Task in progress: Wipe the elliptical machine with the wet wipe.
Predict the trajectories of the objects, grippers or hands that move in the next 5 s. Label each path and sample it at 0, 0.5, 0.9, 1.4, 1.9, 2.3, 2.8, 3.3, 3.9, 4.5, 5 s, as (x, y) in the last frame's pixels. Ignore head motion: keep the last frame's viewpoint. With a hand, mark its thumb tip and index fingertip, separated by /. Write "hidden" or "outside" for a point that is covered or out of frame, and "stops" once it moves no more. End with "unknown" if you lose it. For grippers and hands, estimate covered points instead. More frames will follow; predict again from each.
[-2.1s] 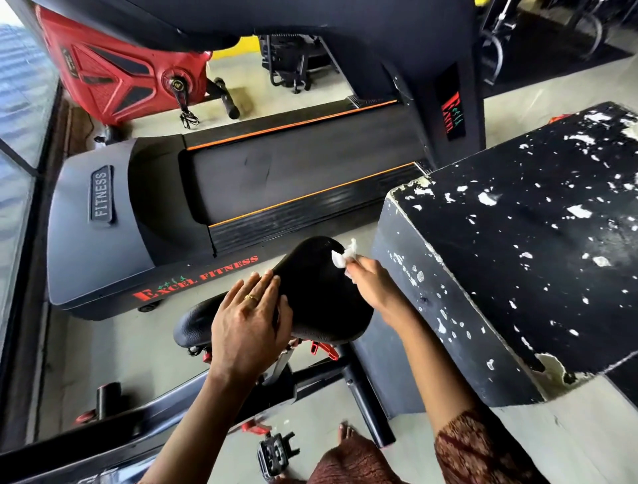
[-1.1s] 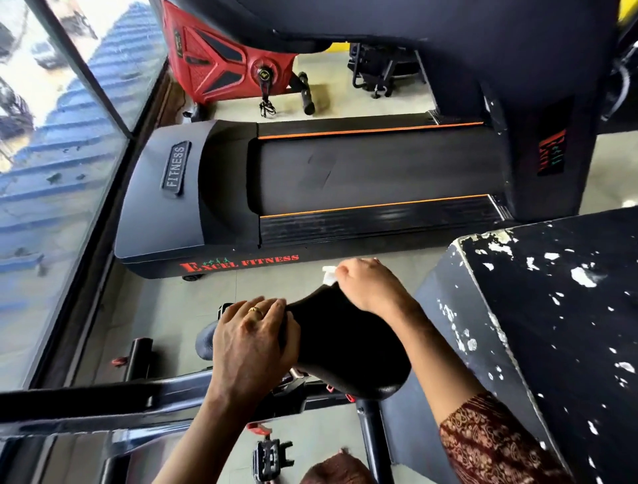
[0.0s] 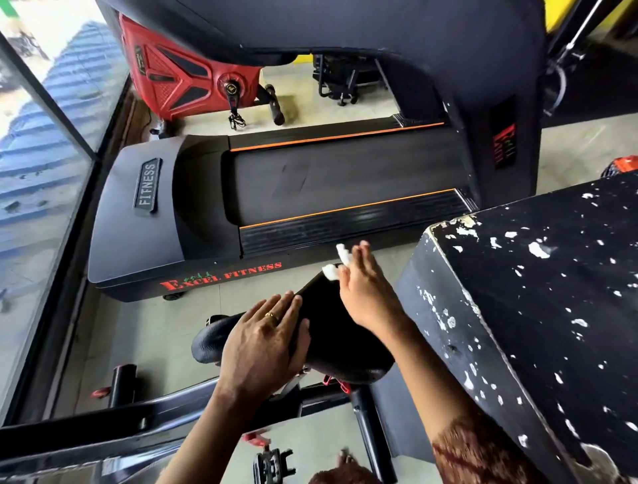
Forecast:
white wet wipe: (337, 263) (337, 274) (368, 292) (357, 271) (342, 271) (348, 281) (366, 278) (363, 277) (226, 315) (172, 346) (291, 340)
left hand: (302, 319)/(294, 301) (300, 319)/(294, 301) (302, 318)/(295, 300) (302, 318)/(294, 299) (301, 317)/(294, 300) (301, 317)/(294, 300) (301, 318)/(293, 300) (303, 319)/(296, 302) (237, 351)/(227, 321) (176, 363)/(184, 352) (232, 354)/(229, 320)
right hand: (347, 272)/(364, 252) (346, 270)/(358, 248) (370, 302)/(364, 289) (368, 293)/(355, 260) (359, 288)/(348, 261) (356, 290)/(359, 266) (361, 297)/(363, 273) (367, 288)/(363, 285) (231, 309)/(231, 320) (188, 343)/(193, 346) (271, 363)/(278, 321)

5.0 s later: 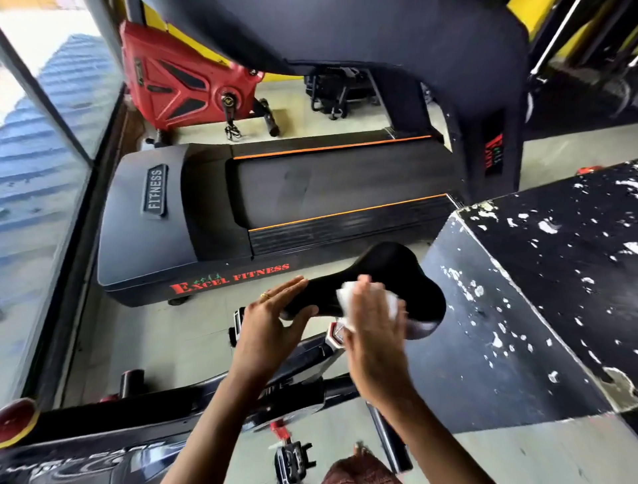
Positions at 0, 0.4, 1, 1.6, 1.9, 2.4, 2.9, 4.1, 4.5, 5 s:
white wet wipe: (359, 299) (405, 315) (424, 301) (402, 259) (341, 267) (410, 261) (422, 302) hidden hidden hidden
left hand: (314, 309)/(308, 282) (311, 314)/(306, 286) (360, 302)/(346, 282) (370, 296)/(351, 280) (372, 296)/(354, 279) stops
right hand: (341, 321)/(348, 283) (387, 328)/(399, 293) (419, 310)/(432, 283) (403, 262)/(394, 242) (346, 260)/(341, 269) (410, 268)/(412, 252) (443, 296)/(410, 291) unknown

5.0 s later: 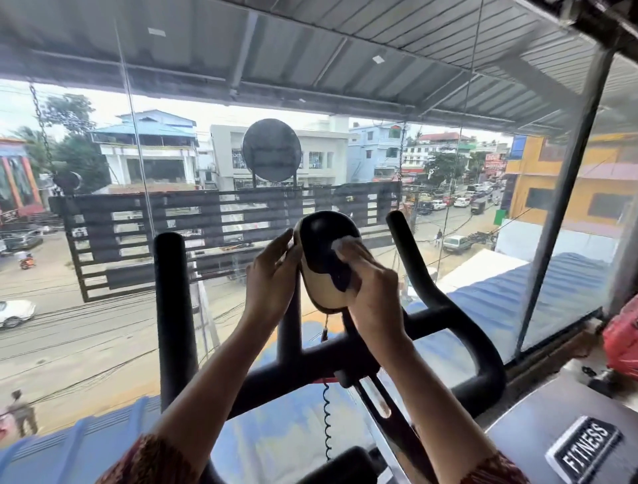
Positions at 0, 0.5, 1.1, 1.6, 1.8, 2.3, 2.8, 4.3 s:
white wet wipe: (344, 247) (330, 246) hidden hidden hidden (365, 273) hidden (321, 232)
left hand: (303, 243)/(300, 227) (304, 250)/(300, 224) (302, 251)/(284, 222) (309, 250)/(293, 215) (310, 249)/(295, 215) (310, 254)/(295, 214) (311, 251)/(294, 216) (292, 305)/(286, 265)
right hand: (352, 267)/(339, 243) (341, 270)/(324, 245) (298, 241)/(288, 230) (331, 218)/(326, 207) (349, 253)/(350, 232) (360, 274)/(362, 252) (358, 271)/(366, 247) (331, 274)/(314, 237)

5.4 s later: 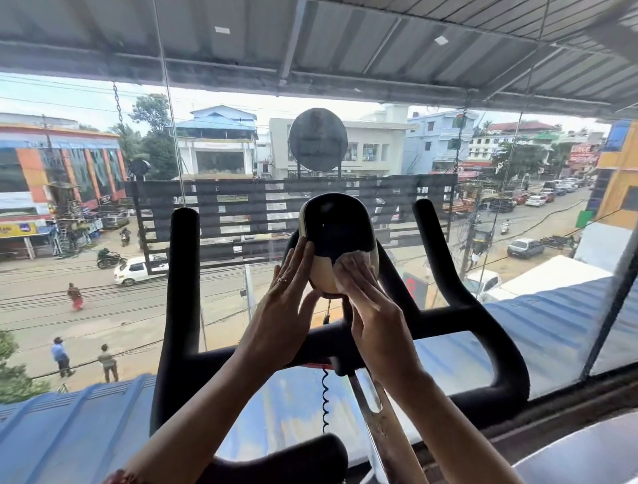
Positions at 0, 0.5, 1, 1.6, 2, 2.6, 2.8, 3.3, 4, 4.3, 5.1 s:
white wet wipe: (354, 262) (368, 263) (361, 280) hidden hidden (395, 281) (405, 269) (420, 312) (376, 316) (354, 315) (358, 317)
left hand: (319, 286)/(304, 239) (318, 286)/(305, 239) (308, 292)/(299, 241) (325, 226)/(305, 185) (322, 231)/(307, 195) (357, 258)/(358, 228) (359, 257)/(358, 229) (359, 265)/(358, 230) (341, 322)/(343, 269) (311, 344)/(306, 290) (296, 350)/(278, 292)
right hand: (367, 301)/(347, 261) (373, 275)/(374, 240) (355, 304)/(353, 276) (332, 203)/(322, 186) (374, 263)/(364, 243) (405, 295)/(393, 292) (392, 264)/(387, 261) (434, 332)/(417, 297) (370, 351)/(367, 310) (358, 340)/(357, 301) (365, 339)/(368, 309)

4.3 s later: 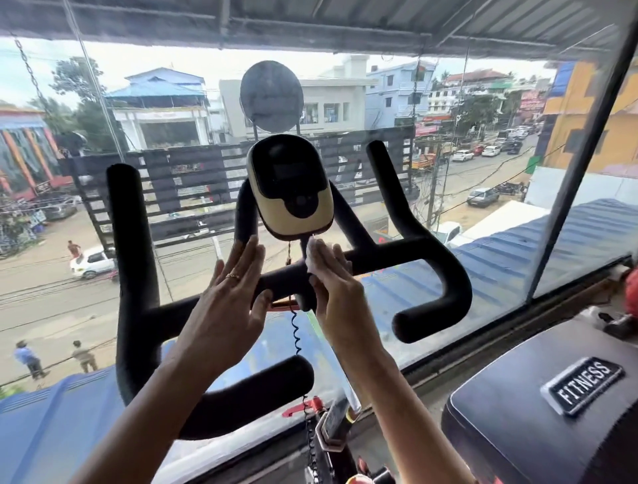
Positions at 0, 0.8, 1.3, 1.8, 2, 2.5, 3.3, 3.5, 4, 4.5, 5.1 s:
white wet wipe: (313, 253) (316, 253) (230, 189) (212, 279) (221, 213) (188, 277) (300, 251) (302, 259) (306, 283) (321, 261) (343, 212)
left hand: (273, 283)/(261, 232) (258, 290)/(232, 235) (221, 310)/(190, 286) (205, 314)/(181, 288) (205, 317)/(183, 301) (206, 316)/(190, 302) (260, 305)/(227, 241) (279, 294)/(251, 234) (272, 324)/(272, 262) (305, 271)/(287, 207) (313, 225)/(287, 169)
right hand: (318, 275)/(315, 240) (325, 272)/(325, 245) (256, 222)/(229, 205) (233, 272)/(203, 262) (229, 235)/(224, 232) (205, 297)/(175, 269) (336, 298)/(314, 250) (347, 302)/(337, 259) (317, 318)/(296, 284) (352, 275)/(329, 248) (361, 239)/(341, 221)

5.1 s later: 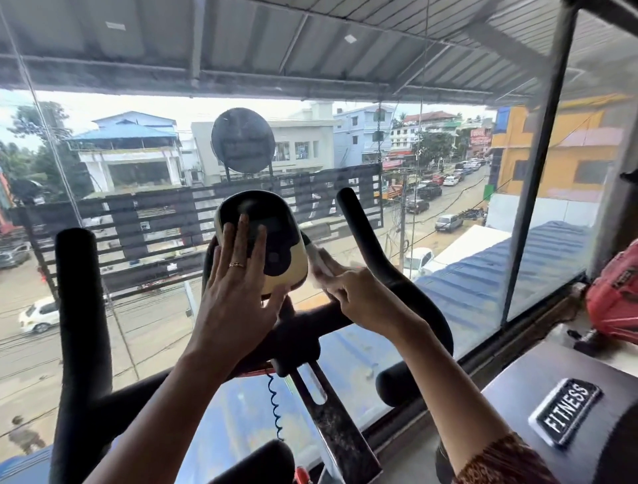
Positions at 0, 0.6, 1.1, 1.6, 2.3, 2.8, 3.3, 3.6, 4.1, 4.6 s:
white wet wipe: (317, 263) (331, 308) (262, 216) (263, 232) (261, 261) (280, 256) (286, 201) (276, 263) (289, 265) (299, 379)
left hand: (287, 283)/(258, 226) (279, 290)/(256, 232) (248, 275)/(220, 228) (244, 274)/(225, 226) (227, 258)/(204, 225) (245, 274)/(219, 227) (246, 273)/(209, 228) (244, 276)/(214, 227) (241, 280)/(219, 236) (240, 355)/(273, 339)
right hand: (338, 291)/(316, 273) (327, 355)/(322, 316) (280, 249)/(275, 206) (256, 257)/(248, 220) (255, 294)/(230, 260) (274, 287)/(258, 243) (282, 218)/(282, 210) (270, 286)/(266, 255) (279, 292)/(274, 297) (302, 409)/(272, 395)

